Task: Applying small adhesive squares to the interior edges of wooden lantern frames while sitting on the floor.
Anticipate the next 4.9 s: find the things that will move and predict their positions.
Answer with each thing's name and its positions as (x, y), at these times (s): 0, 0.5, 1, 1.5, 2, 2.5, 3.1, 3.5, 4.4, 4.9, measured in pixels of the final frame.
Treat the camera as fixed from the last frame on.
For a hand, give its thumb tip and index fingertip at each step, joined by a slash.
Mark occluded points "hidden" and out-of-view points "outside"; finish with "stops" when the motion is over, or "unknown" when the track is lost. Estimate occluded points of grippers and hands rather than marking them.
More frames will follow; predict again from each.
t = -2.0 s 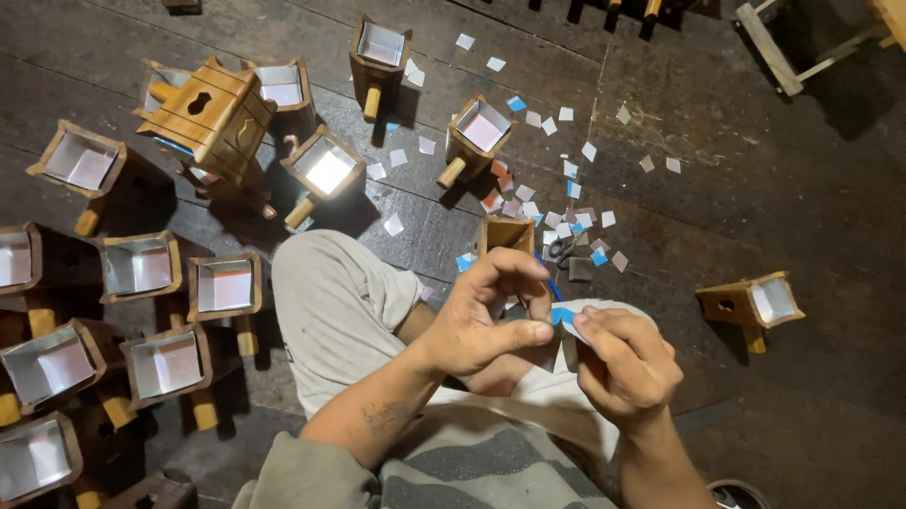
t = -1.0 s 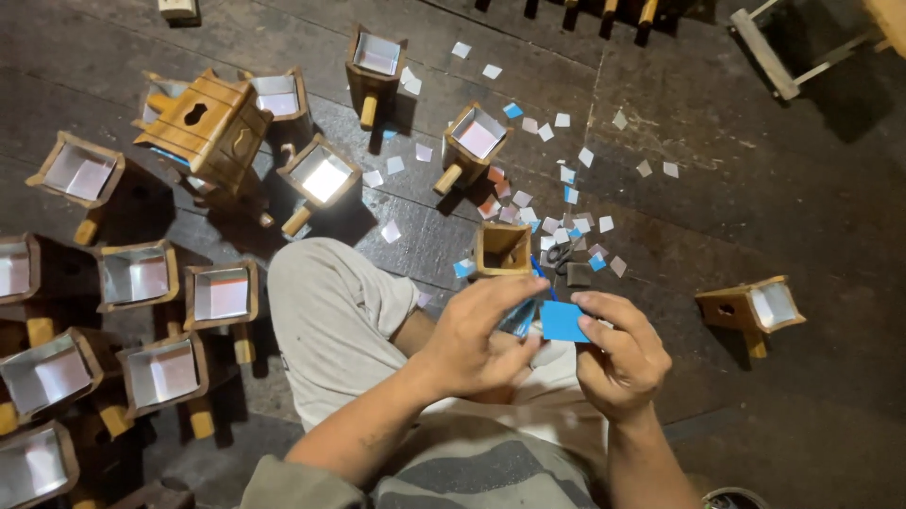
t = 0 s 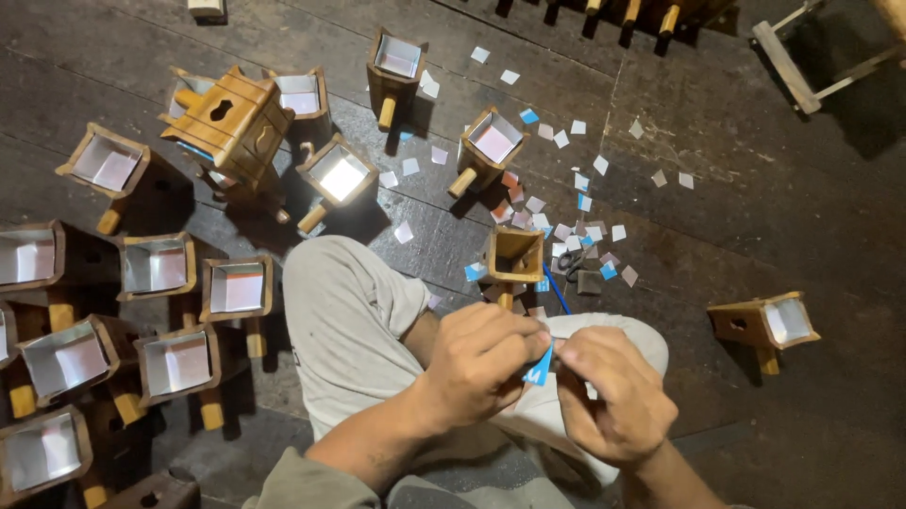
blue and silver foldable liner sheet: (545, 361) (559, 364) (557, 350) (562, 351) (559, 328) (566, 339) (578, 352) (590, 354) (582, 347) (575, 346)
left hand: (542, 348)/(537, 347) (555, 343)/(543, 352) (533, 332)/(548, 334) (532, 341)/(554, 336) (530, 318)/(558, 312) (536, 335)/(560, 324) (575, 368)/(582, 336) (581, 377)/(597, 354) (564, 357)/(579, 348) (565, 359)/(569, 357)
right hand: (557, 374)/(567, 353) (579, 368)/(581, 356) (571, 368)/(588, 343) (575, 368)/(595, 349) (573, 350)/(592, 333) (562, 382)/(582, 318) (615, 354)/(589, 338) stops

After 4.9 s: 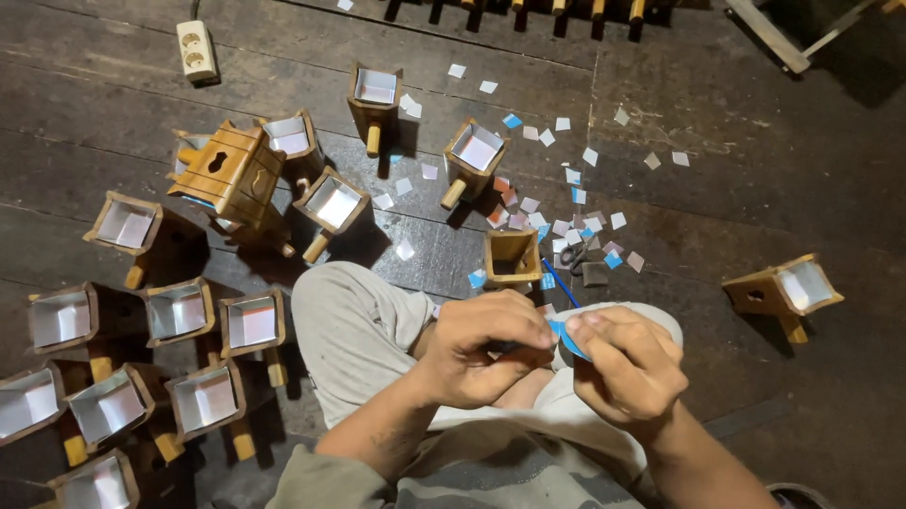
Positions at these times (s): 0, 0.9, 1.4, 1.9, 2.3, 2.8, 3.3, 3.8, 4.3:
blue and silver foldable liner sheet: (558, 335) (557, 335) (551, 317) (548, 310) (530, 310) (534, 325) (539, 327) stops
left hand: (546, 348)/(547, 345) (542, 348)/(529, 322) (530, 316)/(509, 268) (533, 335)/(505, 269) (524, 307)/(538, 289) (520, 302)/(512, 320) (537, 309)/(521, 331) (528, 319)/(523, 330) (529, 324)/(524, 329)
right hand: (600, 343)/(579, 328) (588, 337)/(572, 325) (577, 316)/(565, 308) (584, 288)/(591, 304) (537, 322)/(533, 312) (546, 326)/(570, 296) (554, 331)/(551, 318) (549, 346)/(552, 316) (553, 353)/(552, 337)

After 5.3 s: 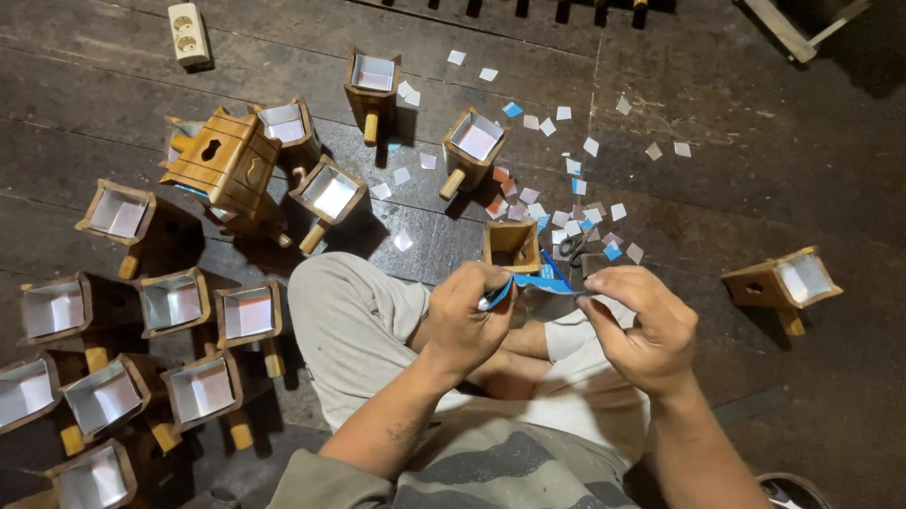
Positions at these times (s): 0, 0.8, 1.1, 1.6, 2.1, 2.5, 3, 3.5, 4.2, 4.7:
blue and silver foldable liner sheet: (535, 287) (536, 300) (543, 313) (555, 336) (552, 335) (546, 331) (535, 337) (542, 326) (543, 317) (536, 315)
left hand: (509, 283)/(505, 287) (531, 302)/(530, 286) (530, 313)/(536, 283) (526, 334)/(532, 322) (531, 341)/(536, 322) (528, 338)/(517, 324) (504, 342)/(495, 333) (513, 337)/(502, 288) (529, 323)/(521, 293) (534, 280)/(523, 231)
right hand: (578, 294)/(589, 283) (557, 294)/(548, 295) (567, 321)/(560, 317) (582, 345)/(577, 331) (597, 338)/(578, 328) (593, 328)/(573, 325) (562, 323)/(559, 330) (572, 322)/(569, 326) (573, 316)/(569, 323) (557, 297)/(562, 301)

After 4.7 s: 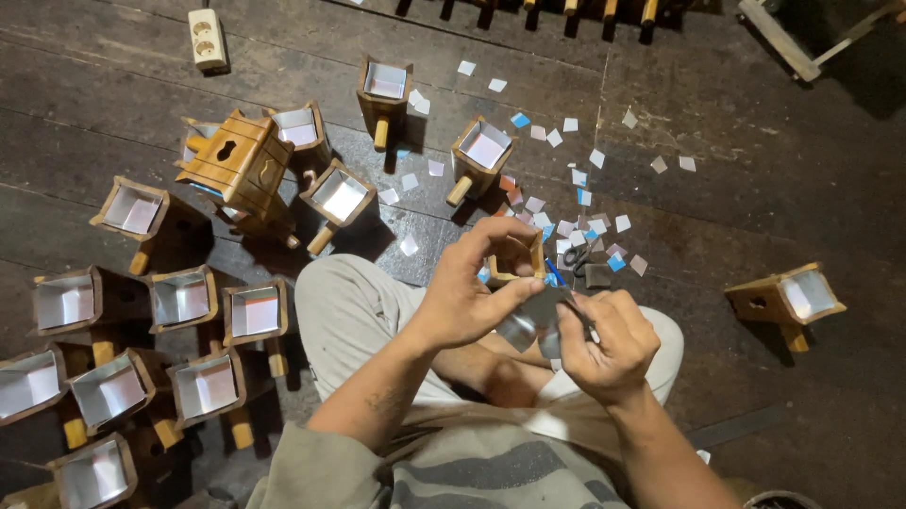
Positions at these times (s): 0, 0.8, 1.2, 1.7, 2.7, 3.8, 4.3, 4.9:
blue and silver foldable liner sheet: (544, 317) (554, 296) (551, 287) (531, 298) (532, 306) (516, 294) (519, 301) (515, 290)
left hand: (543, 282)/(534, 234) (522, 310)/(545, 272) (531, 298)/(545, 293) (505, 292)/(506, 265) (511, 298)/(520, 278) (495, 290)/(496, 292) (512, 287)/(509, 262) (498, 295)/(499, 297)
right hand: (564, 301)/(569, 305) (561, 294)/(578, 272) (557, 294)/(554, 293) (559, 299)/(560, 292) (544, 304)/(543, 270) (532, 299)/(540, 270) (532, 287)/(523, 264) (539, 278)/(538, 257)

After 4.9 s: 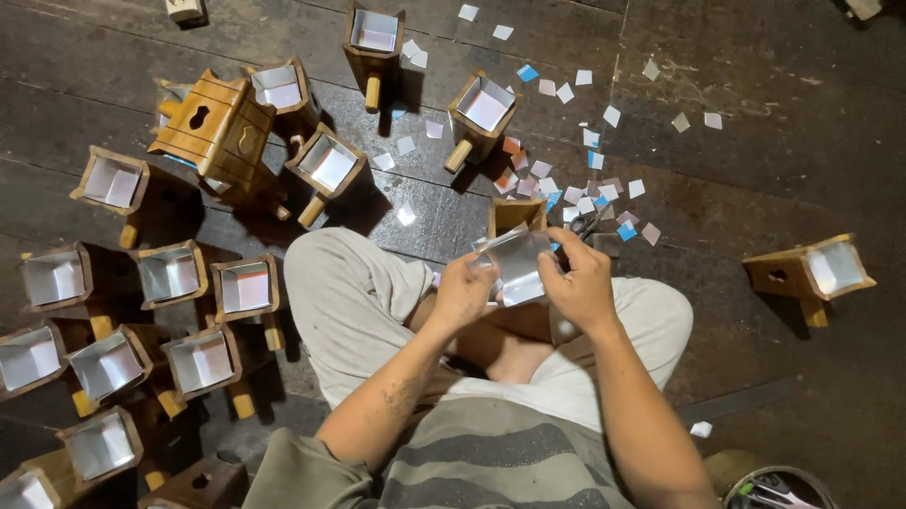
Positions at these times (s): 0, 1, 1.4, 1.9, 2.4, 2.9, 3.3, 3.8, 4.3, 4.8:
blue and silver foldable liner sheet: (515, 266) (523, 262) (530, 222) (531, 228) (528, 229) (522, 228) (521, 228) (520, 228) (522, 230) (526, 239)
wooden lantern frame with peg: (517, 219) (517, 219) (517, 219) (517, 219) (517, 219) (517, 219) (517, 219) (517, 219) (517, 219) (528, 240)
left hand: (498, 271)/(499, 272) (545, 227)/(544, 217) (526, 265)/(533, 185) (523, 270)/(535, 194) (528, 265)/(531, 199) (523, 264)/(529, 199) (519, 262)/(527, 201) (523, 263)/(531, 201) (522, 268)/(531, 203) (509, 268)/(523, 204)
right hand: (540, 254)/(540, 232) (553, 252)/(553, 245) (553, 241)/(554, 238) (555, 230)/(553, 224) (544, 232)/(547, 217) (539, 231)/(545, 212) (537, 230)/(543, 213) (535, 232)/(540, 218) (541, 229)/(558, 204) (532, 258)/(553, 234)

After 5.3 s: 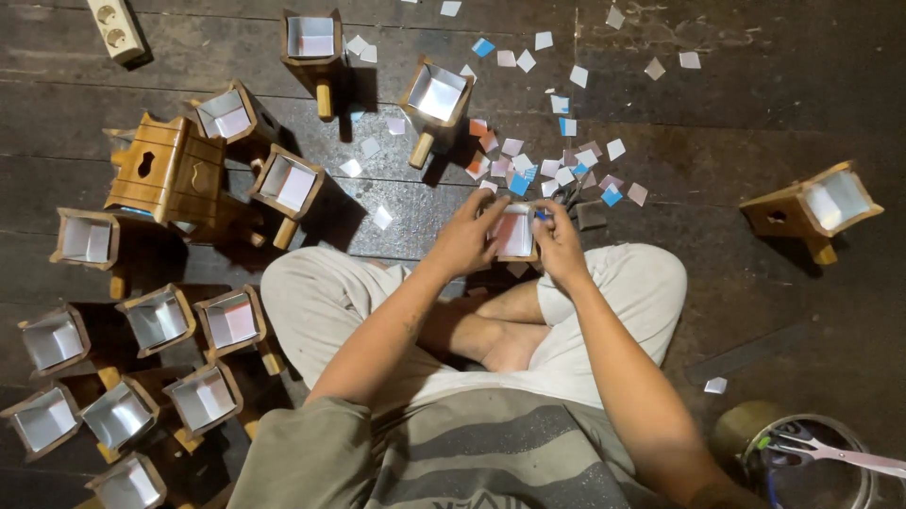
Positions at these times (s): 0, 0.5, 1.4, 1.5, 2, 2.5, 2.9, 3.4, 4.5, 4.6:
blue and silver foldable liner sheet: (514, 233) (514, 234) (511, 240) (511, 241) (509, 251) (506, 256) stops
wooden lantern frame with peg: (512, 236) (513, 235) (510, 240) (510, 241) (507, 250) (504, 255) (502, 256) (500, 252) stops
left hand: (496, 247)/(509, 197) (496, 244)/(508, 204) (494, 239)/(490, 184) (495, 233)/(496, 194) (505, 225)/(511, 210) (500, 228)/(508, 209) (504, 230)/(509, 220) (476, 235)/(451, 222) (485, 253)/(467, 240) (482, 252)/(463, 236)
right hand: (536, 219)/(535, 204) (527, 221)/(538, 195) (528, 226)/(540, 212) (525, 236)/(535, 218) (517, 226)/(524, 224) (514, 227)/(525, 225) (516, 230)/(521, 219) (522, 234)/(528, 212) (497, 226)/(502, 211) (493, 229)/(500, 219)

